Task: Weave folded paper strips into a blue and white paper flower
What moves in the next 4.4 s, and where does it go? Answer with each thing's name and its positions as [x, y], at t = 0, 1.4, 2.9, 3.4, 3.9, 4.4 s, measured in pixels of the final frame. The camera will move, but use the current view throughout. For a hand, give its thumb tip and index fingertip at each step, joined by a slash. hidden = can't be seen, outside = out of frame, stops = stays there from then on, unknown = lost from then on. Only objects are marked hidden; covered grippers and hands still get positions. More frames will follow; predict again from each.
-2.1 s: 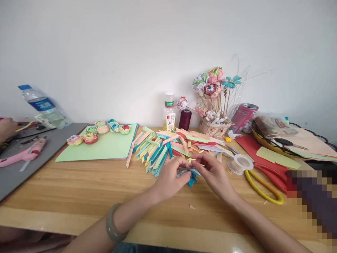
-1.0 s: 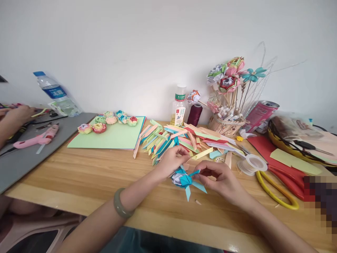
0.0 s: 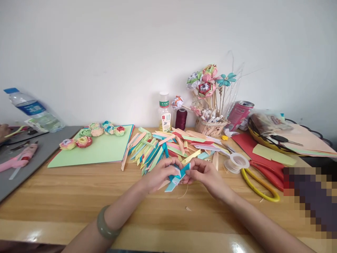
small yellowish tape roll: [207, 161] [207, 161] [187, 160] [188, 166] [191, 167] [192, 169]
left hand: [180, 172]/[182, 168] [181, 175]/[180, 176] [184, 168]/[182, 149] [187, 172]/[186, 159] [187, 172]/[186, 168] [186, 172]/[186, 170]
right hand: [184, 172]/[189, 172] [187, 178]/[188, 177] [195, 159]/[189, 160] [190, 164]/[184, 160] [191, 165]/[184, 160] [190, 170]/[183, 165]

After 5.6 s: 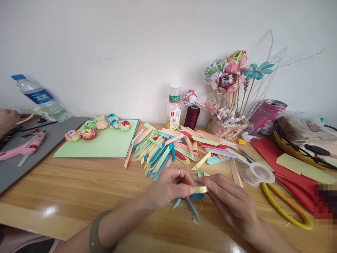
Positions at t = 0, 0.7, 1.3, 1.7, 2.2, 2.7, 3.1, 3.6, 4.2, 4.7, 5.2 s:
small yellowish tape roll: [199, 190] [197, 185] [202, 181] [201, 179] [200, 179] [203, 179] [198, 187] [200, 188] [211, 193] [224, 205] [241, 220]
left hand: [196, 190]/[192, 193] [191, 172]/[196, 186] [189, 169]/[188, 171] [192, 178]/[190, 177] [187, 180]/[191, 184] [183, 170]/[182, 178] [190, 175]/[186, 186] [189, 177]/[184, 185] [184, 168]/[179, 177] [195, 178]/[192, 166] [195, 208]/[198, 189]
right hand: [209, 191]/[195, 180] [206, 189]/[196, 178] [209, 186]/[200, 174] [209, 186]/[198, 177] [209, 187]/[197, 177] [211, 182]/[200, 173] [207, 189]/[195, 179] [202, 189]/[192, 181] [210, 187]/[198, 174] [216, 168]/[213, 170] [231, 209]/[234, 221]

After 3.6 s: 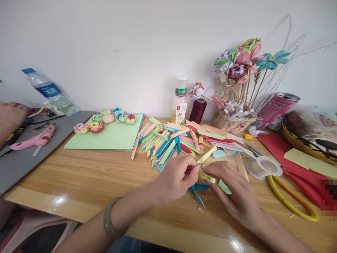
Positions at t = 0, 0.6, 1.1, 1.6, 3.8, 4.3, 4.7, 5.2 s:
blue and white paper flower: [195, 188] [195, 188] [195, 188] [195, 183] [201, 202] stops
small yellowish tape roll: [209, 178] [217, 182] [227, 191] [240, 202] [235, 198] [240, 195] [234, 183] [239, 194]
red and yellow handled scissors: [283, 186] [283, 186] [283, 186] [283, 186] [283, 186] outside outside [321, 250]
left hand: [197, 168]/[192, 176] [193, 158]/[188, 167] [203, 169]/[199, 158] [202, 198]/[204, 181] [273, 210]/[266, 212] [290, 201]/[277, 200] [296, 195]/[282, 198] [302, 206]/[293, 212]
right hand: [210, 180]/[200, 171] [219, 177]/[206, 165] [224, 160]/[221, 162] [240, 197]/[242, 209] unknown

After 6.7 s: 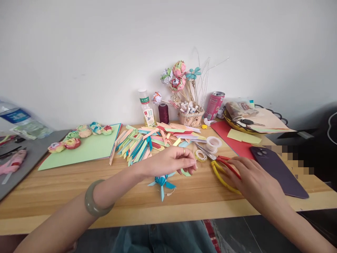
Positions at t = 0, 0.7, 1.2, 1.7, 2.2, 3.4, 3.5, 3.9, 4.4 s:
blue and white paper flower: [161, 180] [161, 180] [161, 172] [158, 175] [157, 174] [162, 175] stops
red and yellow handled scissors: [223, 165] [206, 160] stops
left hand: [197, 162]/[195, 169] [171, 176]/[175, 151] [164, 183]/[169, 168] [165, 168]/[167, 173] [164, 182]/[167, 175] [170, 188]/[172, 175] [170, 187]/[172, 174] [171, 186]/[172, 172] [170, 186]/[171, 171]

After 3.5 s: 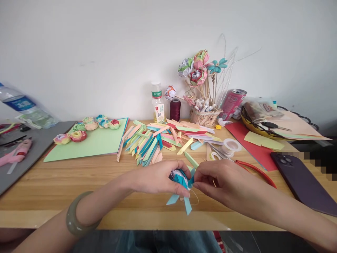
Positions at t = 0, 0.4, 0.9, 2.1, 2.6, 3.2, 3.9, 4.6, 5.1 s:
blue and white paper flower: [181, 181] [182, 180] [182, 180] [180, 164] [180, 160] [178, 159] [180, 160] [179, 157] [180, 155]
left hand: [191, 198]/[190, 181] [194, 197]/[192, 179] [194, 198]/[191, 178] [187, 165]/[188, 157] [183, 158]/[188, 160] [186, 162]/[188, 160] [192, 165]/[190, 160] [189, 162]/[190, 150] [187, 155]/[189, 152]
right hand: [199, 180]/[200, 191] [201, 177]/[203, 186] [201, 177]/[204, 185] [201, 168]/[193, 166] [197, 164]/[190, 163] [200, 156]/[197, 160] stops

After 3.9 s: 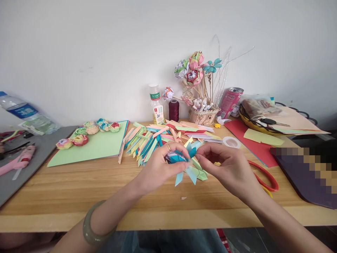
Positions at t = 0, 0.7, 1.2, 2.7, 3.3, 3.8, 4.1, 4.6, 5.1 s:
blue and white paper flower: [179, 159] [178, 156] [179, 154] [181, 151] [189, 148] [187, 166] [191, 177] [193, 180] [190, 177]
left hand: [190, 163]/[188, 159] [188, 161]/[188, 149] [186, 154]/[188, 151] [188, 151]/[189, 146] [190, 150]/[196, 139] [187, 149]/[191, 132] [191, 161]/[194, 152] [194, 169]/[186, 162] [193, 166]/[185, 160]
right hand: [197, 156]/[197, 162] [197, 155]/[196, 161] [196, 154]/[196, 160] [196, 151]/[194, 151] [201, 145]/[197, 151] [198, 155]/[199, 161] [196, 158]/[197, 165] [191, 164]/[194, 163] [195, 164]/[185, 160]

